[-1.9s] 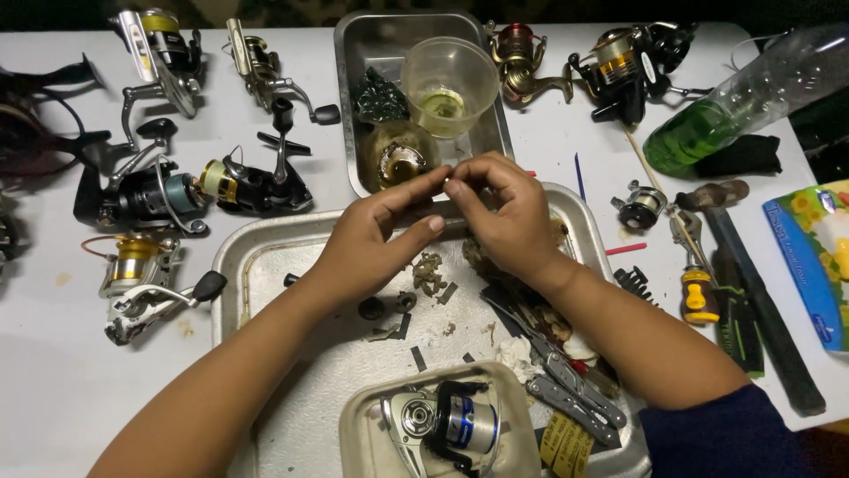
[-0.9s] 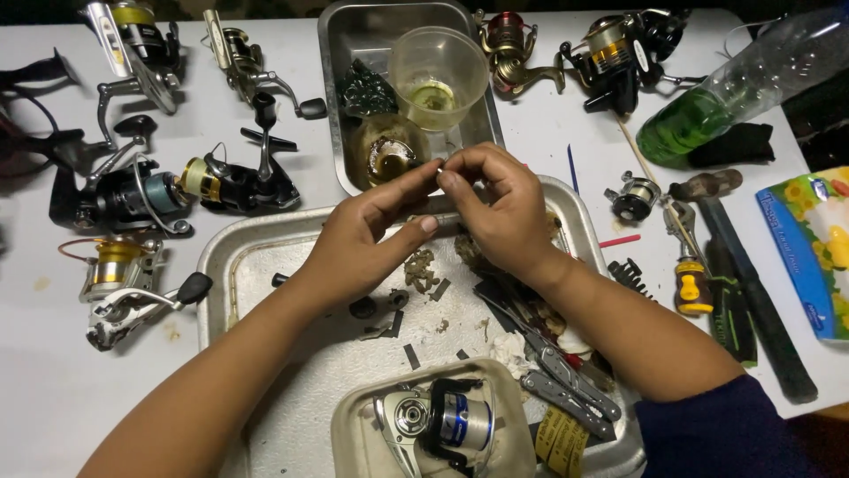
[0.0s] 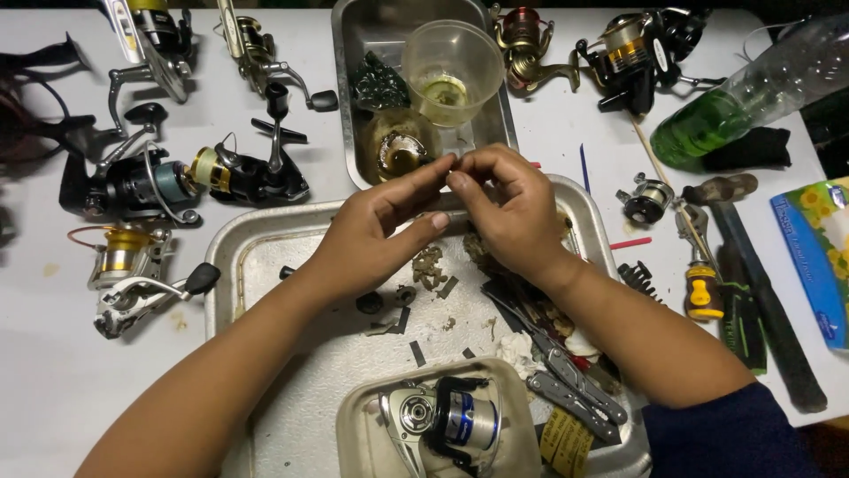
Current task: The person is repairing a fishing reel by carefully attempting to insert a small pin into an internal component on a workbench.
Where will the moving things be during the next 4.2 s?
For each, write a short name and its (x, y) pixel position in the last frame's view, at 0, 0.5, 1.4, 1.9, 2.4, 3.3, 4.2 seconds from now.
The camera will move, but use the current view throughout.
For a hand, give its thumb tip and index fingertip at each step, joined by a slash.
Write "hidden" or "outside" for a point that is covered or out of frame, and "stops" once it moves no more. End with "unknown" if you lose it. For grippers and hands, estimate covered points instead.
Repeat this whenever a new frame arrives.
right hand: (452, 174)/(455, 176) (463, 162)/(462, 160) (457, 169)/(461, 168) (449, 174)/(452, 175) (455, 167)/(453, 167) stops

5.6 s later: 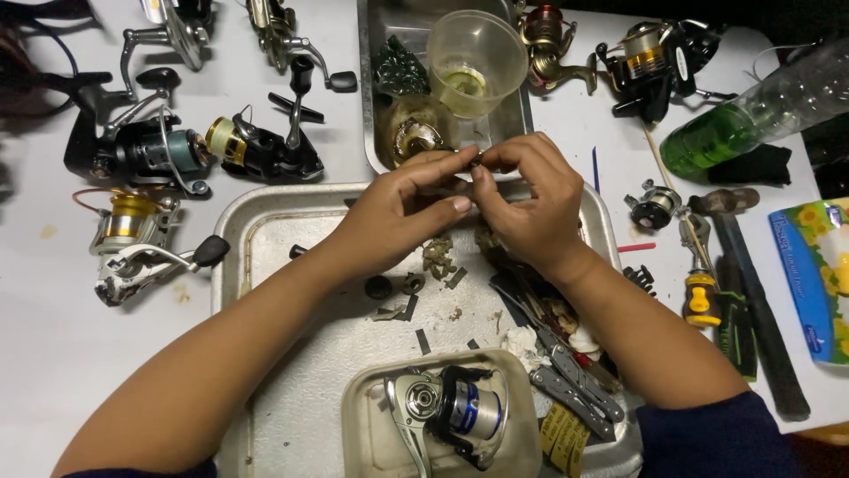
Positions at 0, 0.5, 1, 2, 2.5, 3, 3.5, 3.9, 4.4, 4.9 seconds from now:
left hand: (471, 213)/(477, 152) (456, 194)/(470, 153) (461, 202)/(472, 153) (471, 217)/(479, 163) (467, 207)/(478, 162) (467, 207)/(478, 159) (470, 214)/(484, 167) stops
right hand: (477, 164)/(483, 166) (481, 160)/(484, 159) (483, 157)/(483, 156) (486, 161)/(490, 161) (486, 163)/(487, 162) (484, 165)/(483, 164) (487, 165)/(486, 166) (488, 173)/(486, 170) (493, 168)/(492, 167) (484, 168)/(486, 167)

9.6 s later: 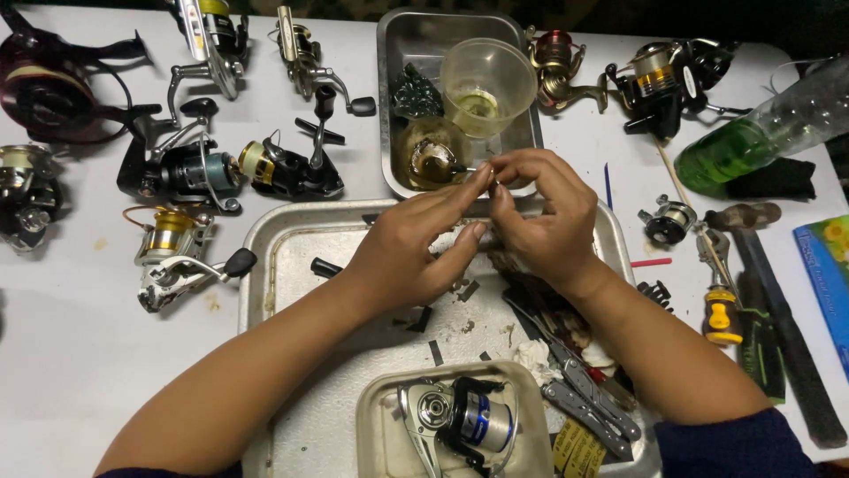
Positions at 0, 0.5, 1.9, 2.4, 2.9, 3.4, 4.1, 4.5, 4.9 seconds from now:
small metal ring-shaped reel part: (492, 183) (494, 185) (493, 176) (493, 177) (486, 182) (492, 183) (475, 195) (485, 180) (486, 175)
left hand: (480, 228)/(492, 175) (478, 228)/(491, 173) (477, 229)/(491, 169) (480, 230)/(489, 167) (477, 225)/(487, 163) (476, 227)/(484, 159) (469, 202)/(475, 183) (465, 205)/(479, 178) (467, 213)/(482, 185)
right hand: (492, 182)/(496, 183) (493, 187)/(496, 188) (496, 180)/(499, 180) (494, 183)/(496, 185) (485, 185)/(489, 187) (487, 182)/(495, 183) (475, 201)/(482, 200) (487, 191)/(494, 184) (494, 176)/(493, 162)

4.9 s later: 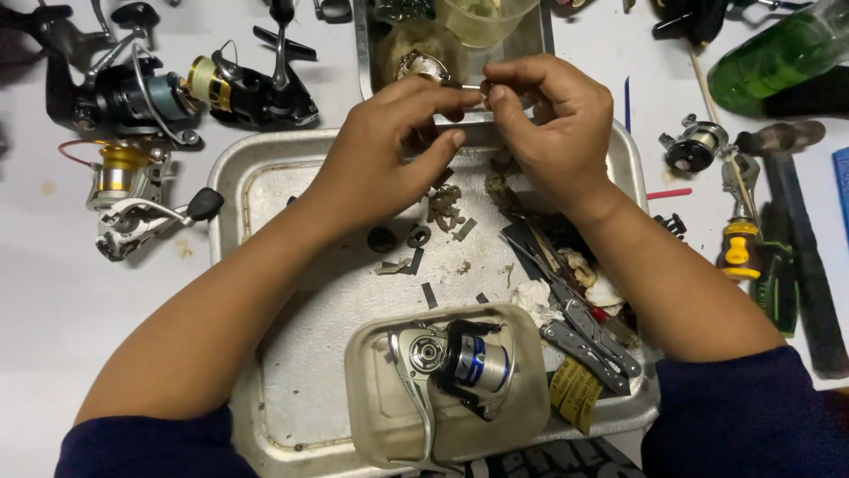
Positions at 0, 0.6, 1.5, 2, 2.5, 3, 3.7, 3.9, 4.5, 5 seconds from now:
small metal ring-shaped reel part: (484, 88) (473, 93) (454, 103) (468, 95) (470, 100) (472, 100) (475, 98) (475, 99) (477, 99) (471, 107)
left hand: (461, 136)/(479, 100) (429, 175)/(431, 172) (441, 99)/(445, 37) (451, 114)/(450, 39) (452, 120)/(448, 31) (450, 132)/(450, 41) (453, 133)/(447, 39) (452, 134)/(447, 40) (452, 137)/(444, 41) (458, 139)/(446, 32)
right hand: (495, 88)/(493, 71) (504, 86)/(495, 69) (466, 119)/(458, 107) (472, 102)/(475, 94) (470, 105)/(475, 99) (471, 105)/(475, 100) (473, 103)/(475, 99) (473, 109)/(477, 105) (476, 103)/(478, 100) (470, 116)/(476, 113)

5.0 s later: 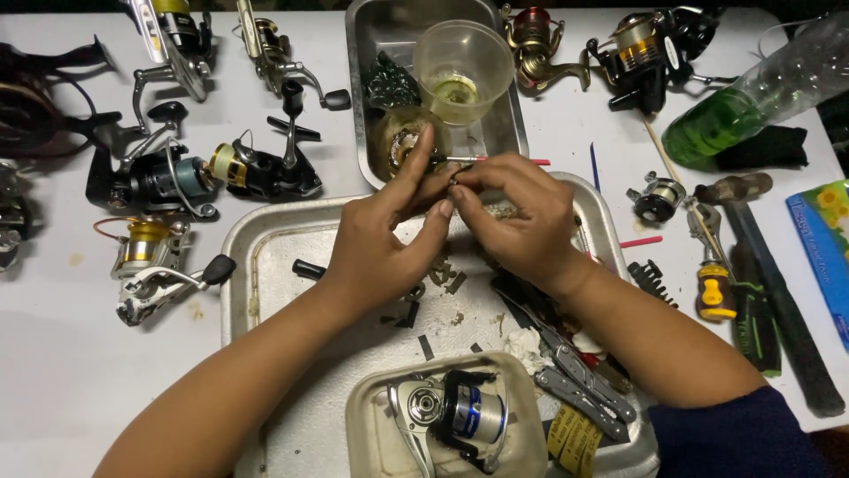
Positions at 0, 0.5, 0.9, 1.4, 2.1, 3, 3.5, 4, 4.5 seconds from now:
left hand: (443, 209)/(427, 128) (444, 209)/(428, 127) (444, 211)/(429, 129) (444, 212)/(429, 128) (454, 217)/(426, 133) stops

